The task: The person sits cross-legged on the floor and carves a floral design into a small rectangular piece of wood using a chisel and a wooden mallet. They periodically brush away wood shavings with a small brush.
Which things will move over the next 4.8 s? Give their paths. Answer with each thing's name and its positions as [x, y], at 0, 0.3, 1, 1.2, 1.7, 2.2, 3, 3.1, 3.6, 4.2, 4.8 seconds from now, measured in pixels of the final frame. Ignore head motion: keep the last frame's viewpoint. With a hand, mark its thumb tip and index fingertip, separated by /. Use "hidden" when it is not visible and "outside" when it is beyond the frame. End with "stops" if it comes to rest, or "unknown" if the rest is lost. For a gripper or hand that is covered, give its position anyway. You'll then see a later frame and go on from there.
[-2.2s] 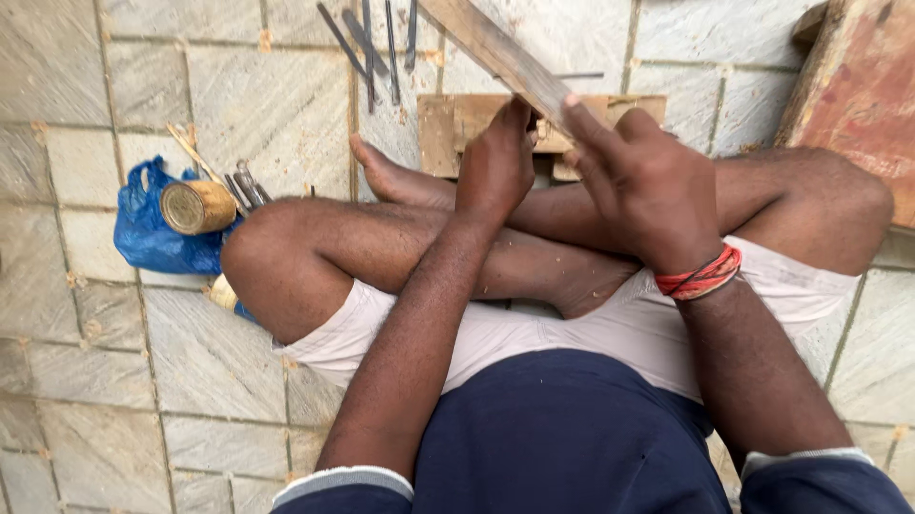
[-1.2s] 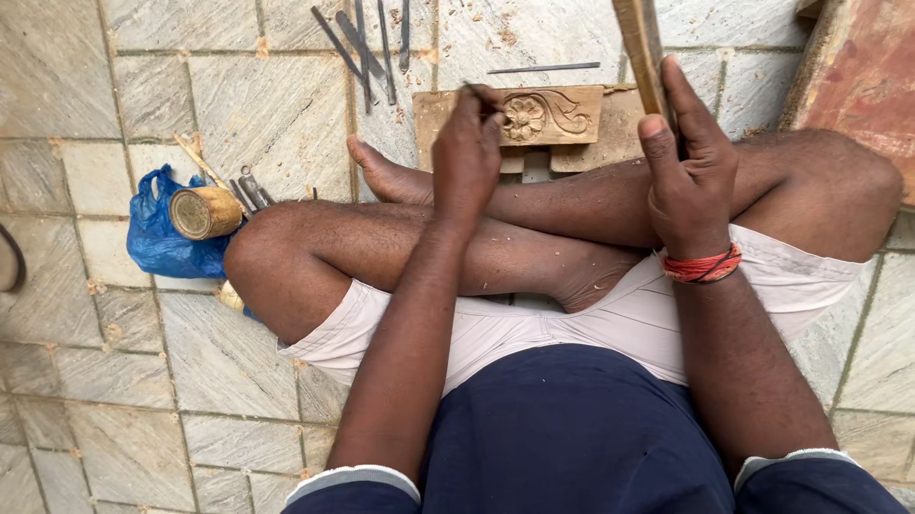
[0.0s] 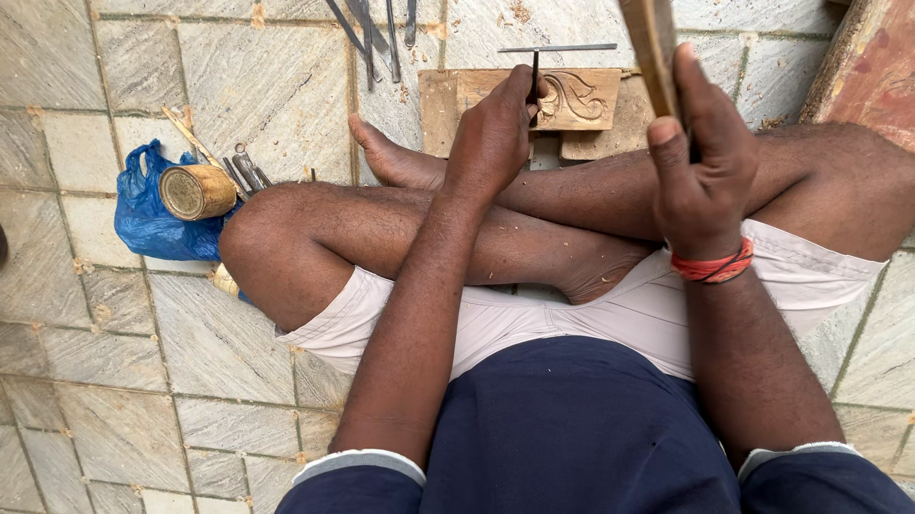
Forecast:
wooden stick mallet: [655, 50] [583, 51] [609, 49] [657, 40] [671, 45] [668, 49] [650, 63] [557, 53] [555, 38] [714, 46] [691, 52]
thin dark metal chisel: [535, 80] [538, 83] [528, 94] [507, 100] [512, 93] [527, 80] [542, 82] [539, 98] [539, 97] [505, 95] [520, 95]
left hand: [526, 102]/[535, 84] [528, 106]/[534, 81] [525, 113]/[520, 103] [519, 112]/[497, 93] [528, 108]/[521, 92] [530, 98]/[536, 77] [533, 102]/[541, 80] [530, 104]/[536, 84] [540, 117]/[534, 94] [521, 96]/[517, 94] [537, 98]/[526, 91]
right hand: [645, 119]/[671, 57] [596, 131]/[617, 74] [621, 132]/[643, 71] [658, 110]/[684, 55] [672, 108]/[699, 53] [678, 111]/[693, 54] [620, 132]/[668, 64] [596, 141]/[626, 73] [603, 140]/[624, 74] [717, 95]/[700, 60] [685, 106]/[692, 56]

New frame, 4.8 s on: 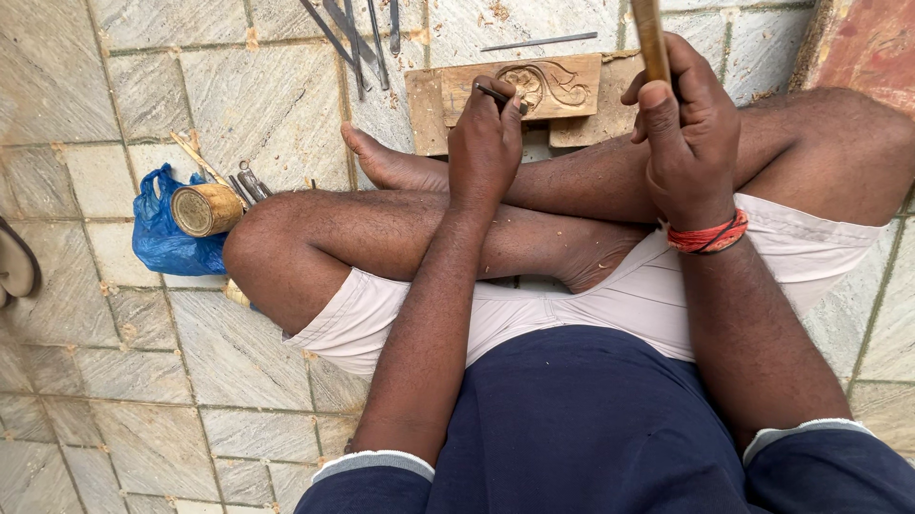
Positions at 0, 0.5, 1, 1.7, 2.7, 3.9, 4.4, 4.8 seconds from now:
wooden stick mallet: [650, 37] [446, 70] [624, 23] [712, 33] [708, 35] [698, 41] stops
thin dark metal chisel: [497, 96] [505, 102] [512, 109] [486, 95] [477, 93] [468, 86] [489, 88] [490, 71]
left hand: [514, 97]/[504, 92] [516, 118]/[504, 110] [518, 112]/[503, 105] [501, 93]/[493, 91] [497, 93]/[494, 86] [491, 87]/[478, 88] [507, 98]/[500, 88] [511, 85]/[508, 75]
right hand: [649, 92]/[654, 41] [551, 160]/[534, 100] [624, 86]/[644, 20] [731, 27]/outside [739, 28]/outside [731, 26]/[702, 7] [728, 25]/[704, 0] [722, 29]/outside

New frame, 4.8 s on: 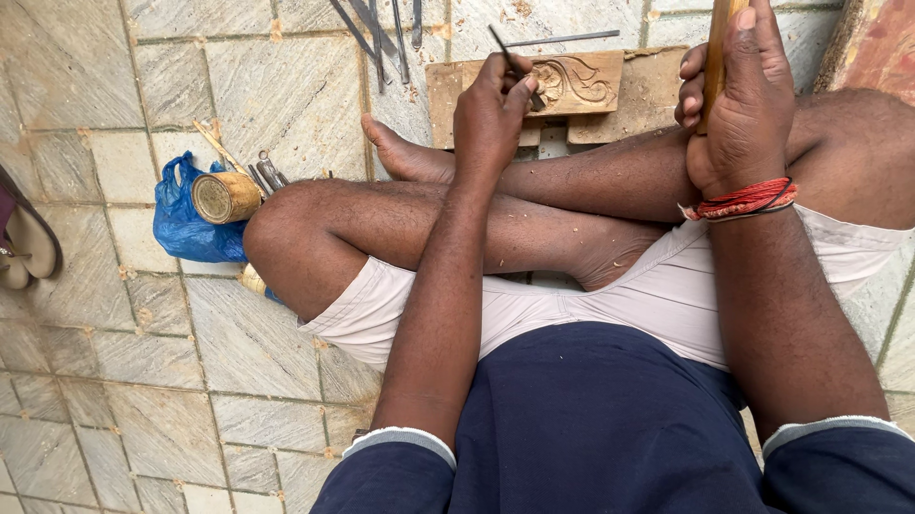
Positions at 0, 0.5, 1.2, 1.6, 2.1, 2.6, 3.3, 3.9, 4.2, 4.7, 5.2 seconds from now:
wooden stick mallet: [721, 39] [727, 20] outside outside outside outside [717, 12] [700, 12] [399, 93] [427, 116] [398, 93]
thin dark metal chisel: [513, 64] [484, 48] outside [439, 15] stops
slim grey metal chisel: [560, 39] [560, 39] [560, 39] [560, 39] outside [474, 111] [474, 119] [479, 126] [473, 125] [474, 128] [474, 113]
left hand: [532, 80]/[529, 70] [497, 68]/[486, 45] [457, 14]/[452, 1] [538, 36]/[539, 28] outside [492, 108]/[472, 103] [504, 109]/[487, 107] [496, 119]/[478, 117] [497, 116]/[476, 122] [499, 114]/[482, 116] [493, 107]/[471, 105]
right hand: [749, 27]/outside [739, 19]/outside [705, 27]/outside [705, 34]/outside [722, 20]/outside [718, 24]/outside [717, 25]/outside [682, 35]/outside [525, 107]/[500, 73] [490, 121]/[461, 94] [506, 98]/[481, 64]

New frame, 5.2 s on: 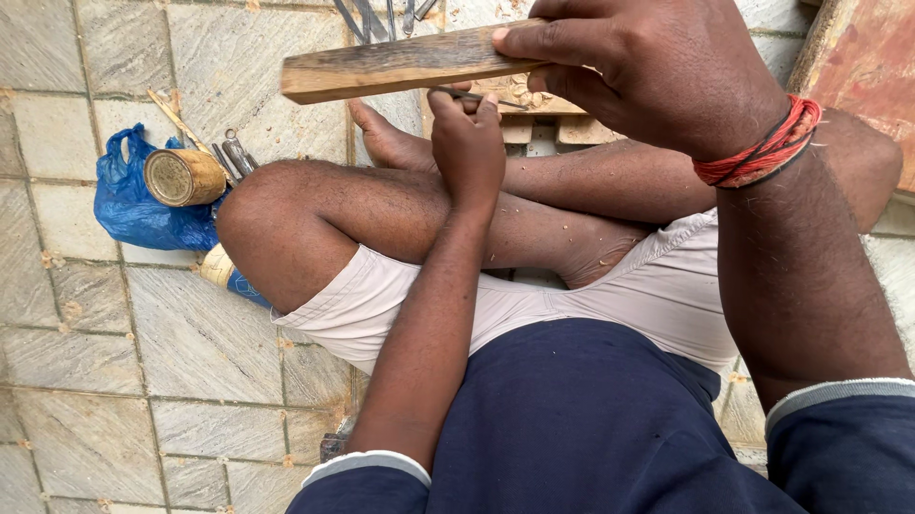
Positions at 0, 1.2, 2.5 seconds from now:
right hand: [536, 79]/[516, 38] [485, 36]/[487, 22] [516, 71]/[493, 38]

